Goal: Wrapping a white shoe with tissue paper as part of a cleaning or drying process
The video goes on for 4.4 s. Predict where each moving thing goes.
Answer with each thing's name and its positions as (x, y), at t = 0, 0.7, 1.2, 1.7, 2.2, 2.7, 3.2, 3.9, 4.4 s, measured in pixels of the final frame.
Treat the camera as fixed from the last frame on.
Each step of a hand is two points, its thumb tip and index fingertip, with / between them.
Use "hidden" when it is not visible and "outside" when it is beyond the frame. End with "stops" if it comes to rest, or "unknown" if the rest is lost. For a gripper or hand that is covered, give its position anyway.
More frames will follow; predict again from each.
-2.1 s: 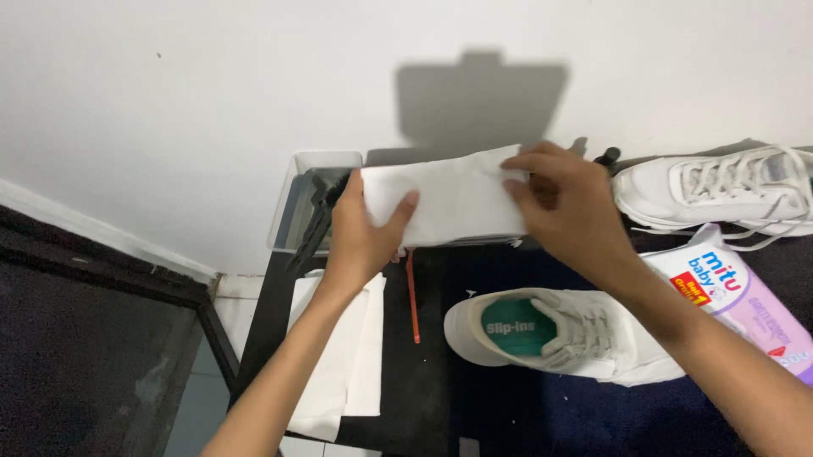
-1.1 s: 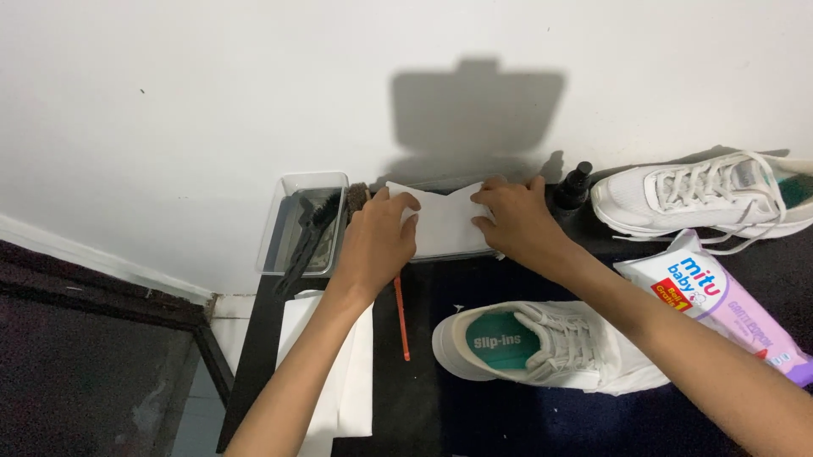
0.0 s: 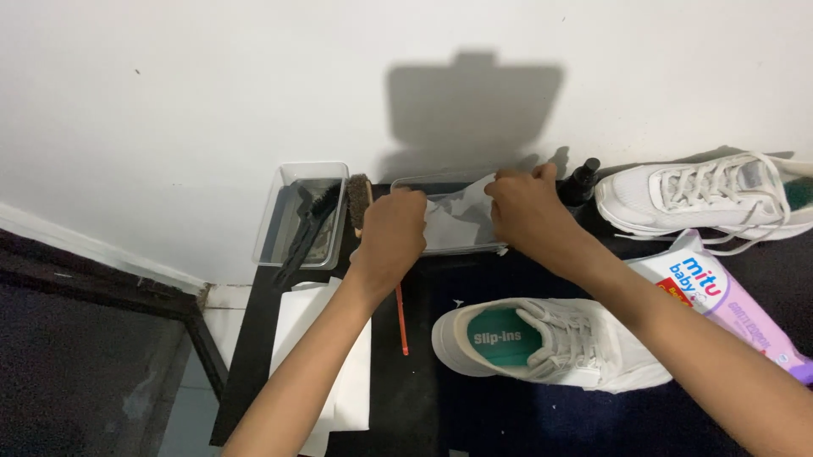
white tissue sheet: (457, 221) (463, 197) (437, 204) (434, 191) (449, 207) (452, 222) (449, 223) (476, 239) (542, 407)
left hand: (417, 223)/(416, 218) (483, 198)/(488, 128) (450, 196)/(454, 159) (418, 168)/(423, 148) (419, 181)/(427, 176) (417, 198)/(427, 205) (413, 197)/(421, 203) (487, 204)/(503, 209) outside/(490, 304)
right hand: (498, 199)/(495, 206) (476, 183)/(461, 172) (469, 209)/(456, 149) (463, 169)/(461, 142) (474, 171)/(469, 145) (484, 193)/(472, 162) (485, 195)/(472, 164) (438, 250)/(475, 222) (520, 375)/(529, 391)

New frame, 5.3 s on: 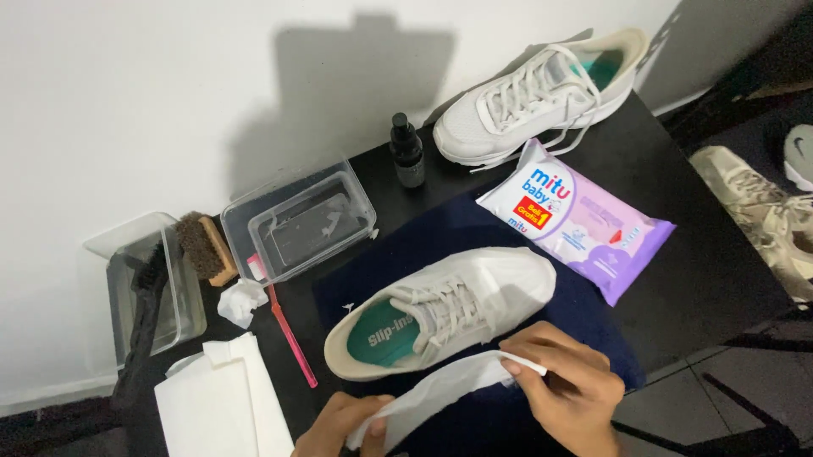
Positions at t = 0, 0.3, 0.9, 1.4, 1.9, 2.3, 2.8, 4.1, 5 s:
white tissue sheet: (445, 388) (455, 368) (437, 310) (439, 306) (440, 304) (438, 304) (457, 296) (468, 281) (471, 293)
left hand: (384, 408)/(391, 398) (382, 397)/(381, 384) (368, 294)/(362, 304) (362, 292)/(357, 301) (371, 291)/(364, 298) (375, 293)/(367, 298) (397, 282)/(388, 288) (421, 288)/(409, 290) (402, 280)/(401, 284)
right hand: (506, 356)/(508, 345) (520, 315)/(522, 300) (485, 263)/(503, 270) (481, 254)/(506, 267) (477, 258)/(492, 254) (471, 265)/(487, 241) (495, 255)/(514, 229) (526, 231)/(528, 237) (517, 239)/(531, 222)

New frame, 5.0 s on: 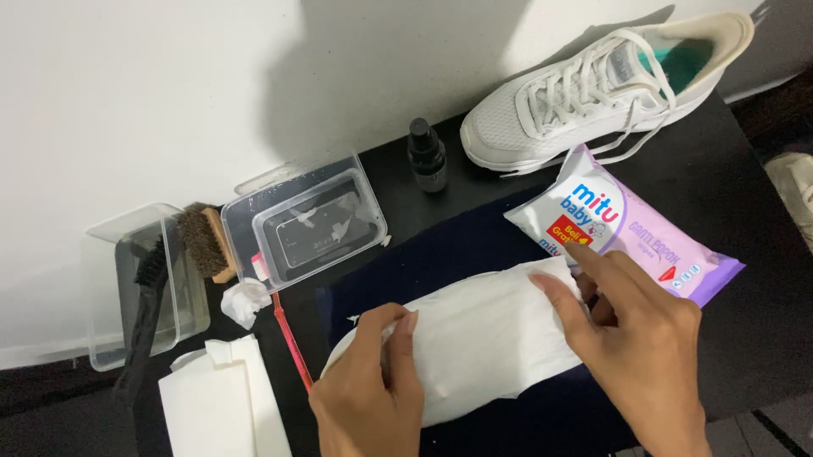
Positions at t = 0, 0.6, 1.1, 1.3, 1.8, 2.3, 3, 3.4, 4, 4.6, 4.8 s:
white tissue sheet: (483, 340) (479, 336) (481, 337) (466, 342) (462, 338) (479, 333) (458, 337) (464, 330) (465, 335) (449, 346) (443, 354)
white slip-in sneaker with green insole: (455, 347) (455, 347) (455, 347) (455, 347) (455, 347) (455, 347) (455, 347) (455, 347) (455, 347) (455, 347) (424, 354)
left hand: (404, 319)/(404, 321) (396, 315)/(386, 299) (391, 316)/(380, 297) (390, 316)/(379, 297) (393, 315)/(377, 293) (394, 321)/(380, 291) (440, 396)/(433, 384) (443, 373)/(396, 314) (410, 355)/(385, 285) (366, 353)/(379, 315) (340, 367)/(373, 363)
right hand: (543, 278)/(562, 259) (536, 274)/(570, 244) (604, 261)/(600, 235) (534, 338)/(516, 292) (491, 345)/(497, 278) (564, 380)/(554, 294) (601, 345)/(549, 345) (615, 339)/(574, 321) (594, 340)/(568, 324) (459, 410)/(466, 393) (399, 428)/(396, 432)

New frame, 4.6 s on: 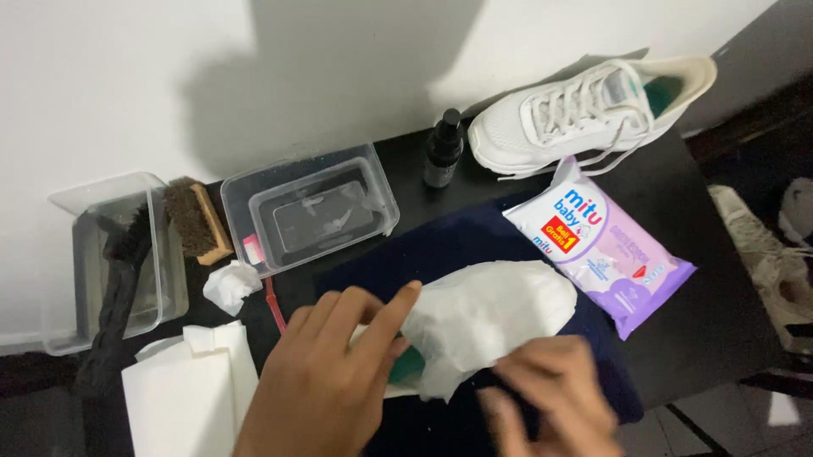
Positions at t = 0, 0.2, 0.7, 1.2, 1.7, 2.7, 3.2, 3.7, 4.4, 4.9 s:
white tissue sheet: (480, 320) (476, 326) (423, 322) (418, 315) (424, 378) (422, 363) (409, 337) (411, 342) (401, 381) (456, 322)
white slip-in sneaker with green insole: (451, 330) (447, 331) (436, 333) (434, 337) (434, 345) (434, 344) (428, 338) (428, 345) (425, 347) (454, 344)
left hand: (397, 327)/(414, 288) (377, 337)/(413, 332) (400, 405)/(389, 399) (372, 377)/(369, 404) (382, 405)/(379, 382) (379, 335)/(375, 327) (360, 355)/(379, 329) (352, 380)/(367, 347) (383, 412)/(361, 367) (444, 429)/outside
right hand: (488, 381)/(494, 365) (425, 402)/(423, 405) (463, 385)/(430, 393) (432, 401)/(423, 393) (416, 394)/(368, 372) (404, 312)/(362, 281) (410, 432)/(386, 411) (397, 405)/(393, 401) outside/(361, 405) (473, 387)/(495, 305)

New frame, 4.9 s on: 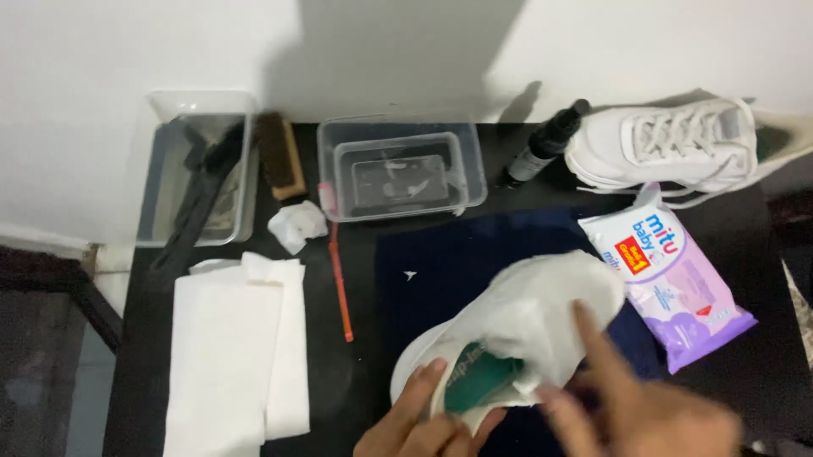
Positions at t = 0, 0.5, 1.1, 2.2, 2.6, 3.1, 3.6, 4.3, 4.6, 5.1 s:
white tissue sheet: (533, 315) (508, 310) (512, 313) (517, 299) (524, 300) (522, 302) (522, 304) (497, 311) (489, 315) (490, 321)
white slip-in sneaker with green insole: (508, 340) (488, 345) (490, 349) (491, 346) (492, 344) (491, 345) (495, 345) (496, 346) (498, 347) (502, 342)
right hand: (537, 383)/(579, 308) (545, 372)/(558, 323) (547, 376)/(548, 331) (568, 412)/(581, 331) (570, 395)/(595, 342) (586, 383)/(601, 367) (551, 397)/(575, 374) (486, 427)/(475, 397) (509, 452)/(487, 395) (573, 400)/(531, 319)

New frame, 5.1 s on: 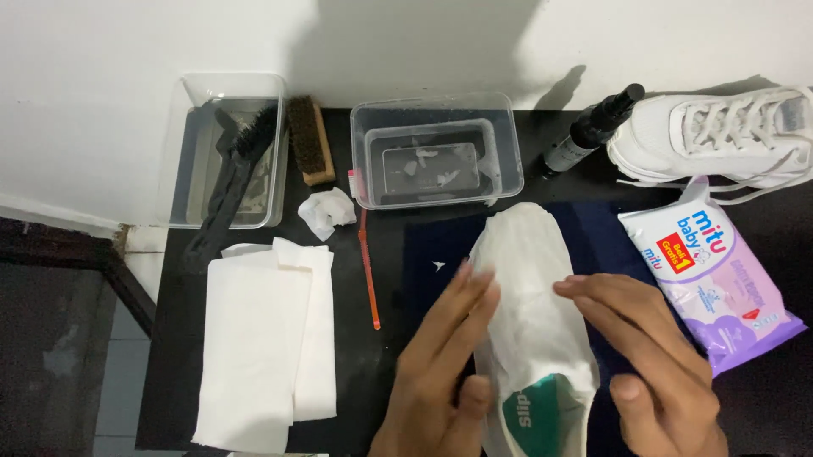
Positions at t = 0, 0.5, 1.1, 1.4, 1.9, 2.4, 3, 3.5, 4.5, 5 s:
white tissue sheet: (533, 307) (543, 303) (556, 300) (561, 300) (547, 303) (562, 299) (549, 299) (555, 301) (543, 303) (543, 303)
left hand: (484, 384)/(500, 297) (557, 391)/(516, 286) (551, 347)/(535, 261) (545, 298)/(547, 245) (537, 269)/(523, 205) (553, 291)/(516, 209) (509, 318)/(521, 260) (537, 351)/(529, 257) (465, 401)/(468, 281) (450, 365)/(449, 260)
right hand: (624, 391)/(574, 307) (621, 406)/(550, 277) (649, 370)/(564, 270) (651, 316)/(584, 238) (560, 248)/(551, 201) (652, 365)/(541, 269) (633, 363)/(553, 268) (624, 378)/(551, 267) (672, 392)/(580, 274) (721, 308)/(585, 202)

